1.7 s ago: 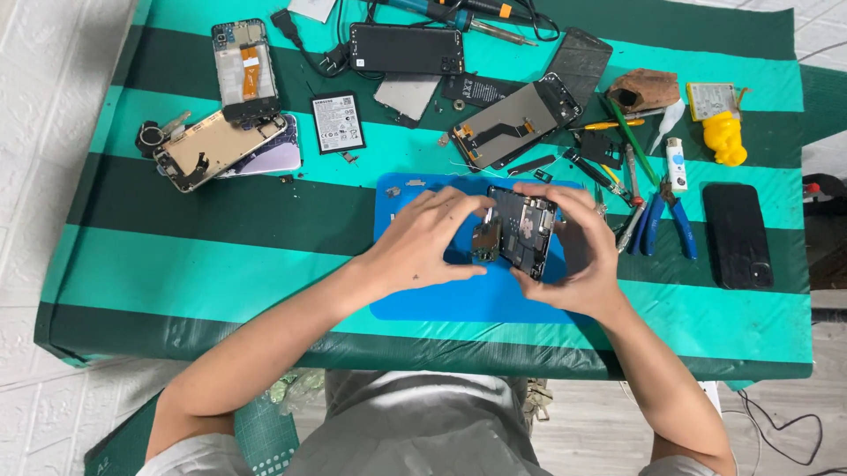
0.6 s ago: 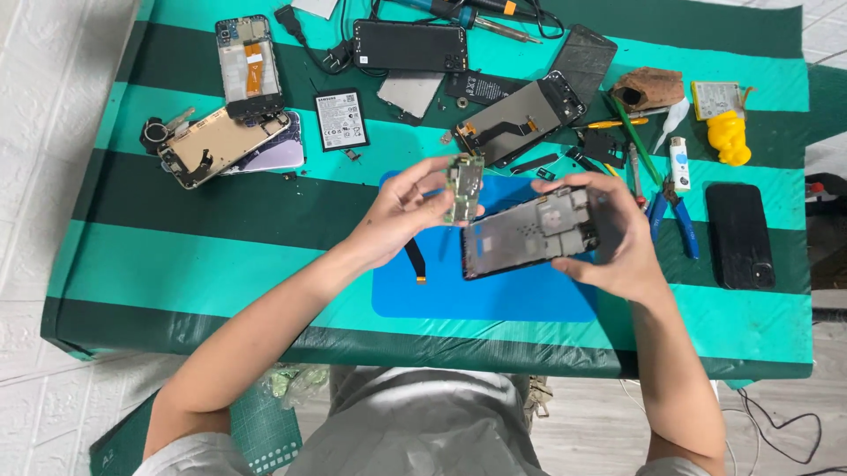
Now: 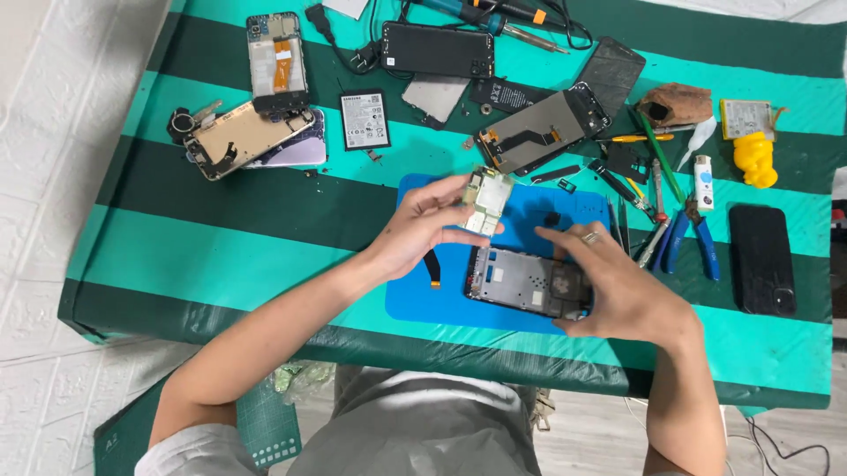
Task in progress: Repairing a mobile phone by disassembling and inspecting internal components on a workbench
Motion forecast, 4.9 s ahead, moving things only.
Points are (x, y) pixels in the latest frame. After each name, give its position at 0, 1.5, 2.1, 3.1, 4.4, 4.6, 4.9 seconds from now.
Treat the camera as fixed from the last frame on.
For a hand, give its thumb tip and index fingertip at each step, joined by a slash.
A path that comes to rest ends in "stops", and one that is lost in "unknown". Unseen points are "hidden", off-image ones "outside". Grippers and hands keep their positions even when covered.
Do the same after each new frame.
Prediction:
green phone motherboard: (486, 202) (491, 250) (497, 258) (495, 269) (488, 273) stops
left hand: (475, 208)/(494, 179) (499, 254)/(519, 232) (494, 260)/(521, 243) (497, 266)/(517, 260) (497, 269)/(513, 262) (502, 273)/(519, 266) (503, 274)/(519, 264)
right hand: (555, 333)/(535, 229) (530, 247)/(528, 244) (526, 252)/(530, 255) (529, 261)/(521, 266) (522, 261)/(516, 258) (525, 265)/(521, 262) (527, 268)/(522, 262)

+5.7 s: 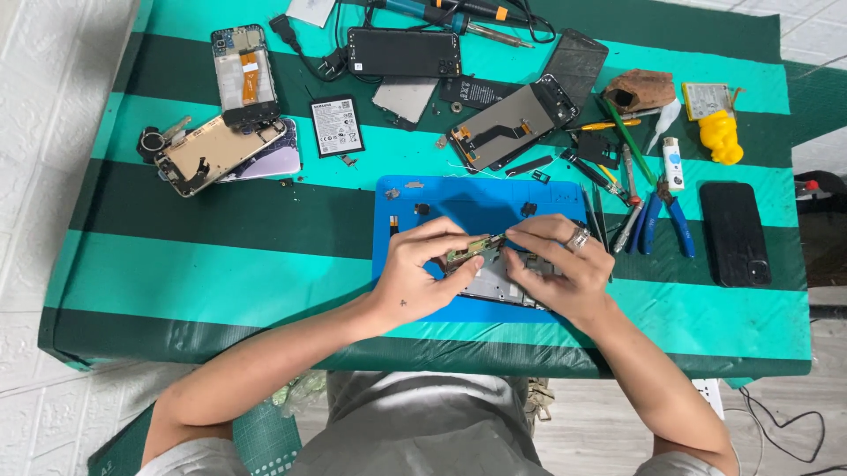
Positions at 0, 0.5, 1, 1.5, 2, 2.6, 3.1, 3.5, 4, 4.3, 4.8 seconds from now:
green phone motherboard: (471, 249) (473, 250) (473, 250) (453, 224) (451, 226) (450, 222) (458, 219) (458, 215) (448, 214) (454, 224) (460, 233)
tiny camera module: hidden hidden hidden (522, 232) (500, 213) (487, 218) (495, 219) (495, 219) (511, 226) (514, 235) (512, 224)
left hand: (476, 251)/(488, 242) (475, 253)/(492, 237) (475, 253)/(492, 238) (458, 228)/(465, 211) (454, 227)/(463, 213) (453, 223)/(461, 205) (450, 226)/(460, 209) (449, 226)/(457, 201) (439, 215)/(452, 197) (442, 223)/(458, 208) (450, 228)/(468, 217)
right hand: (504, 242)/(505, 239) (504, 244)/(504, 246) (510, 241)/(506, 243) (523, 235)/(528, 242) (515, 212)/(508, 217) (501, 221)/(493, 226) (522, 216)/(512, 217) (494, 224)/(502, 215) (505, 230)/(506, 222) (518, 237)/(511, 231) (513, 232)/(518, 223)

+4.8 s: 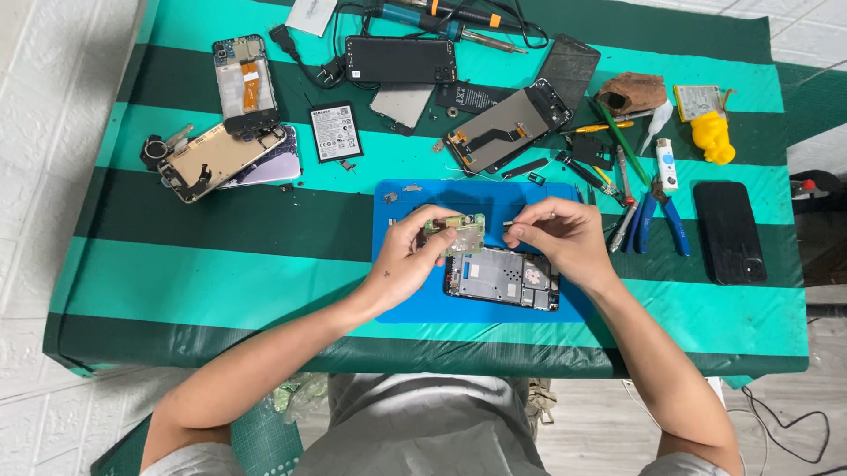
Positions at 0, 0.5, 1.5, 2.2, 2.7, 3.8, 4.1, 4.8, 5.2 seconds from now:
green phone motherboard: (457, 234) (463, 235) (472, 239) (464, 238) (465, 238) (475, 239) (477, 239) (477, 247) (473, 249)
tiny camera module: (508, 225) (496, 238) (487, 237) (483, 235) (483, 235) (483, 238) (484, 238) (483, 247) (483, 248)
left hand: (447, 229)/(465, 218) (450, 230)/(467, 222) (471, 245)/(484, 220) (476, 244)/(467, 236) (477, 241)/(466, 238) (474, 246)/(470, 242) (476, 245)/(472, 242) (480, 251)/(475, 254) (476, 252)/(471, 254)
right hand: (509, 232)/(514, 224) (500, 245)/(504, 236) (491, 242)/(496, 237) (488, 240)/(492, 235) (486, 241)/(495, 238) (483, 246)/(489, 233) (486, 243)/(493, 232) (485, 251)/(493, 246) (485, 250)/(490, 247)

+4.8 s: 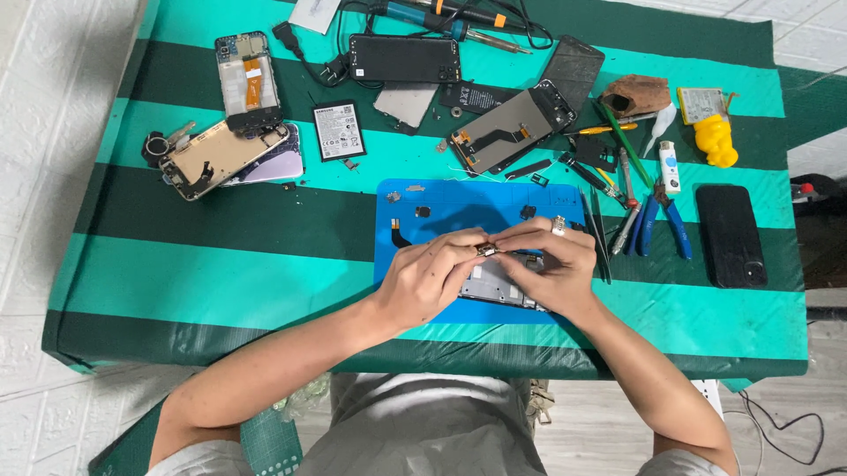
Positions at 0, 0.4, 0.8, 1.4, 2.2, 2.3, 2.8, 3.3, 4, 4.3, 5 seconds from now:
green phone motherboard: (482, 249) (477, 251) (457, 238) (459, 243) (461, 240) (459, 239) (457, 246) (438, 232) (443, 230) (449, 230) (439, 220)
left hand: (484, 253)/(479, 256) (480, 254)/(475, 256) (465, 240)/(460, 233) (470, 247)/(463, 239) (475, 246)/(467, 236) (473, 246)/(465, 235) (474, 251)/(464, 242) (455, 234)/(444, 225) (451, 237)/(446, 206) (454, 239)/(447, 205) (445, 230)/(431, 198)
right hand: (489, 252)/(497, 247) (489, 252)/(494, 249) (487, 254)/(492, 233) (488, 248)/(490, 240) (491, 241)/(495, 239) (488, 246)/(492, 241) (487, 249)/(490, 249) (551, 191)/(553, 195) (552, 227)/(562, 218) stops

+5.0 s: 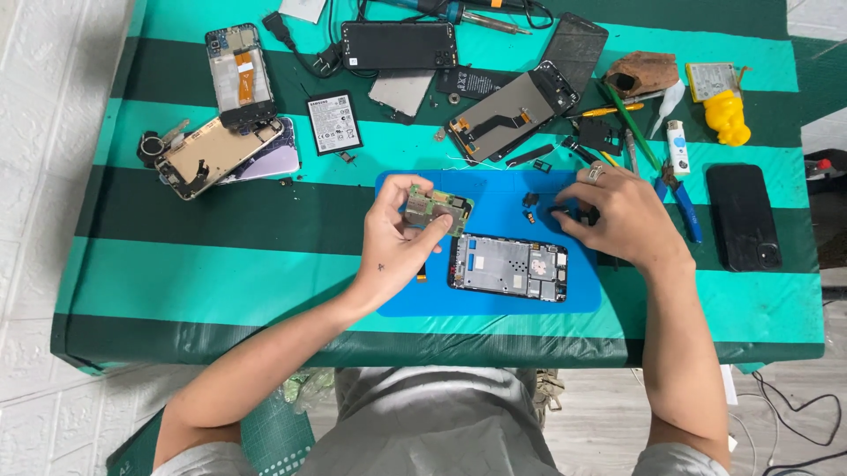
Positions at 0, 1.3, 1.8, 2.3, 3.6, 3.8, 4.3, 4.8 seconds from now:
green phone motherboard: (438, 212) (438, 210) (440, 213) (451, 212) (475, 234) (475, 235) (463, 231) (467, 229)
black square camera module: (531, 200) (528, 200) (532, 205) (528, 215) (490, 250) (490, 251) (547, 187) (528, 201)
left hand: (445, 222)/(429, 189) (446, 220)/(423, 180) (448, 223)/(427, 182) (453, 223)/(444, 190) (479, 252)/(484, 249) (479, 252)/(484, 247) (471, 260)/(468, 211) (475, 246)/(474, 221)
right hand: (553, 214)/(560, 203) (534, 200)/(527, 194) (533, 207)/(535, 203) (529, 225)/(530, 198) (494, 255)/(499, 243) (494, 254)/(500, 242) (549, 195)/(552, 190) (525, 216)/(529, 196)

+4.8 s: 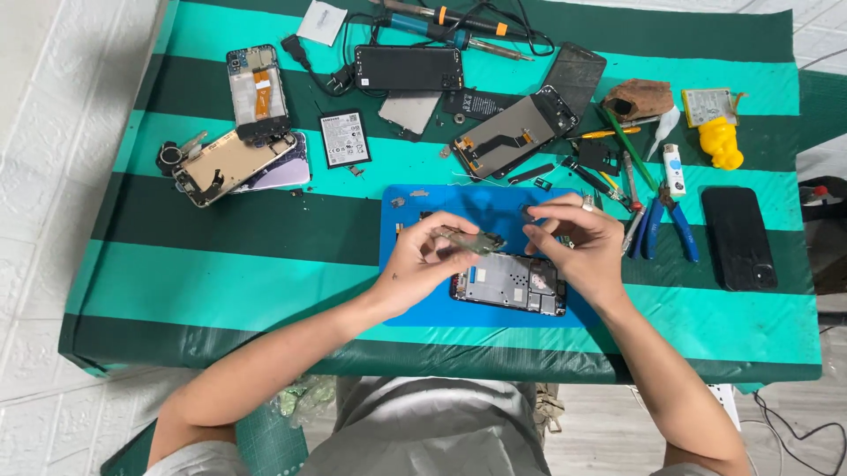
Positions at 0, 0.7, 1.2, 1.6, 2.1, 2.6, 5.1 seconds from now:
green phone motherboard: (470, 241) (464, 227) (463, 217) (454, 213) (472, 218) (496, 234) (572, 188)
left hand: (478, 257)/(476, 233) (459, 222)/(474, 227) (457, 224)/(466, 216) (449, 225)/(442, 231) (473, 242)/(472, 243) (477, 248)/(487, 239) unknown
right hand: (526, 230)/(530, 211) (522, 232)/(525, 211) (522, 233)/(519, 214) (534, 214)/(533, 196) (524, 206)/(520, 194) (497, 246)/(495, 242) (577, 192)/(581, 182)

